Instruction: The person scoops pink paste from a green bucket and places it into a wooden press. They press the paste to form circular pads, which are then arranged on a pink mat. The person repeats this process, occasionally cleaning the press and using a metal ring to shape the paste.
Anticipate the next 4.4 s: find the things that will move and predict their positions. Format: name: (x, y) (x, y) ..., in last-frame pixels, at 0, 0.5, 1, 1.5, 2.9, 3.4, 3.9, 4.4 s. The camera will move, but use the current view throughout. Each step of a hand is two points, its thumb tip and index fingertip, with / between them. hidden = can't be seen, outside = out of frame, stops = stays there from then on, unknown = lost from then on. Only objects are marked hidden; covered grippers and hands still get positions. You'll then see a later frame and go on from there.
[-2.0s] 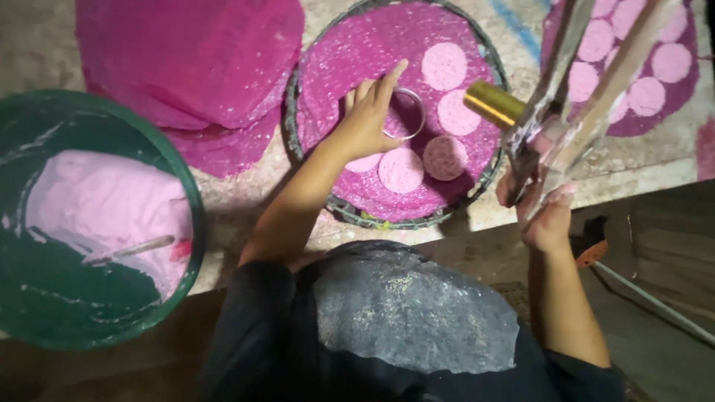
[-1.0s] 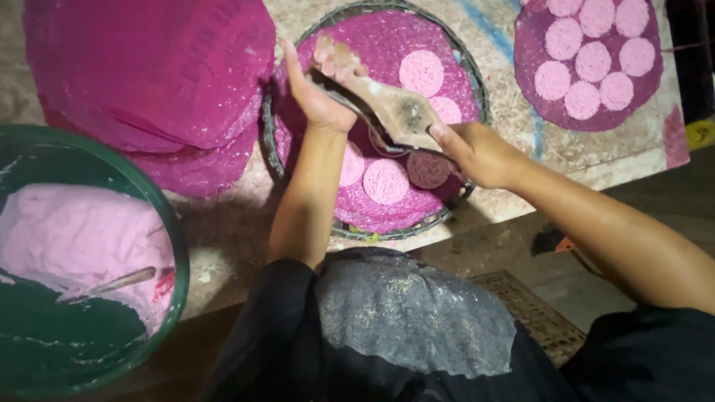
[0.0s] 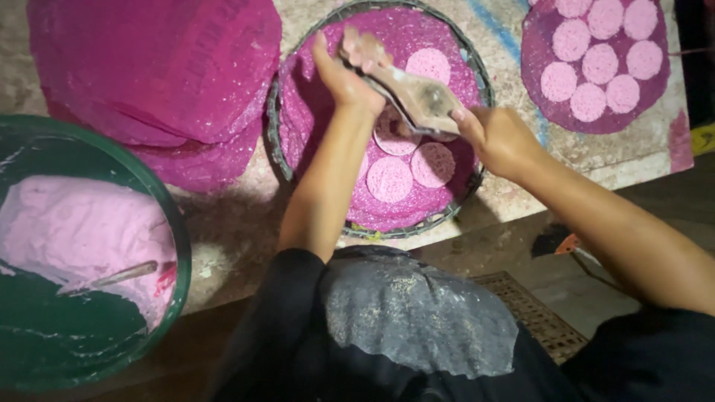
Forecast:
wooden press with brass cylinder: (420, 103) (417, 86) (462, 81) (516, 117) (449, 274) (347, 246) (377, 202) (384, 209)
metal ring: (397, 132) (397, 132) (397, 132) (399, 129) (332, 94) stops
left hand: (315, 29)/(343, 51) (317, 3)/(357, 20) (362, 114)/(367, 93) (368, 151)/(377, 122) (419, 324)/(484, 264) (296, 276)/(315, 256) (375, 246)/(378, 224) (380, 258)/(387, 230)
right hand: (452, 111)/(462, 134) (459, 102)/(463, 121) (489, 107)/(473, 133) (530, 155)/(492, 162) (500, 259)/(519, 215) (501, 244)/(515, 213) (487, 201)/(500, 200) (490, 242)/(475, 238)

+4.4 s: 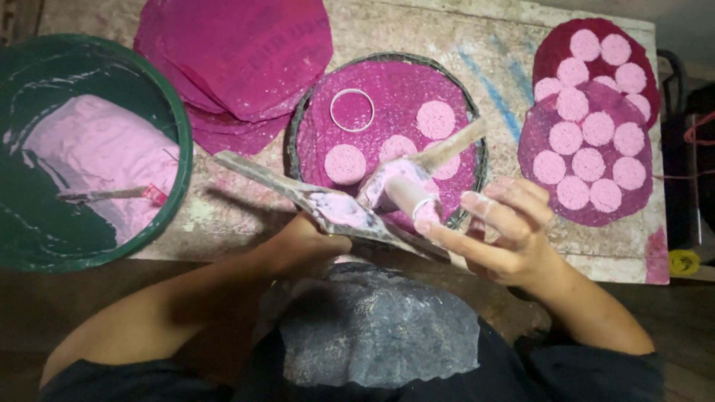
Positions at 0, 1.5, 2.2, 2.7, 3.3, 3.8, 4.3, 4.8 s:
wooden press with brass cylinder: (363, 207) (305, 166) (277, 187) (129, 161) outside (3, 165) (6, 155) (101, 158)
left hand: (346, 247)/(361, 227) (309, 200)/(312, 192) (293, 221)/(288, 208) (147, 170)/(108, 143) (27, 177)/outside (36, 175)/(1, 162) (31, 158)/outside (128, 190)/(96, 143)
right hand: (444, 248)/(429, 234) (507, 218)/(513, 227) (405, 157)/(403, 142) (156, 194)/(66, 178) (151, 185)/(147, 181) (122, 175)/(128, 168) (155, 205)/(155, 200) (119, 179)/(128, 166)

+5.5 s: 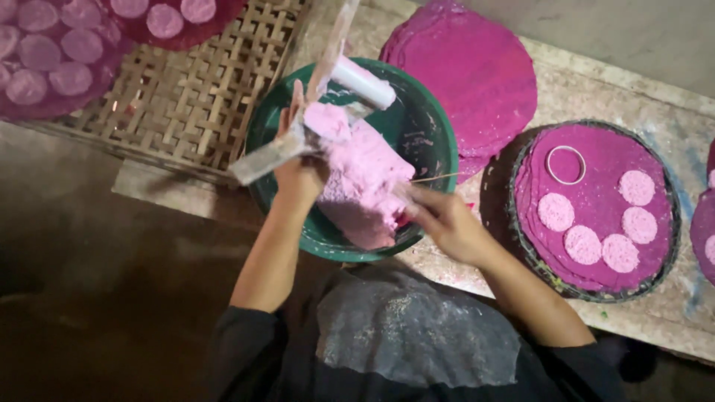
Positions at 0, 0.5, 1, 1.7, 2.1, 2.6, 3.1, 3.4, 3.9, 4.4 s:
wooden press with brass cylinder: (318, 114) (331, 134) (328, 162) (318, 144) (310, 131) (273, 115) (579, 260) (635, 308) (664, 256) outside
metal ring: (565, 164) (565, 164) (565, 164) (565, 164) (565, 164) (565, 164) (565, 164) (565, 164) (565, 164) (544, 177)
metal spatula: (400, 195) (421, 173) (405, 187) (370, 147) (379, 162) (359, 225) stops
left hand: (337, 130)/(327, 91) (340, 142)/(313, 100) (346, 191)/(339, 161) (340, 157)/(323, 134) (338, 152)/(312, 108) (293, 152)/(301, 134) (545, 283)/(542, 257) (594, 305)/(591, 285) (639, 250)/(649, 223) (526, 159)/(523, 159)
right hand: (412, 201)/(400, 174) (432, 176)/(424, 168) (449, 195)/(453, 192) (412, 188)/(390, 151) (389, 183)/(381, 163) (378, 213)/(378, 158) outside outside (676, 342)/(632, 285) (710, 319)/(691, 280)

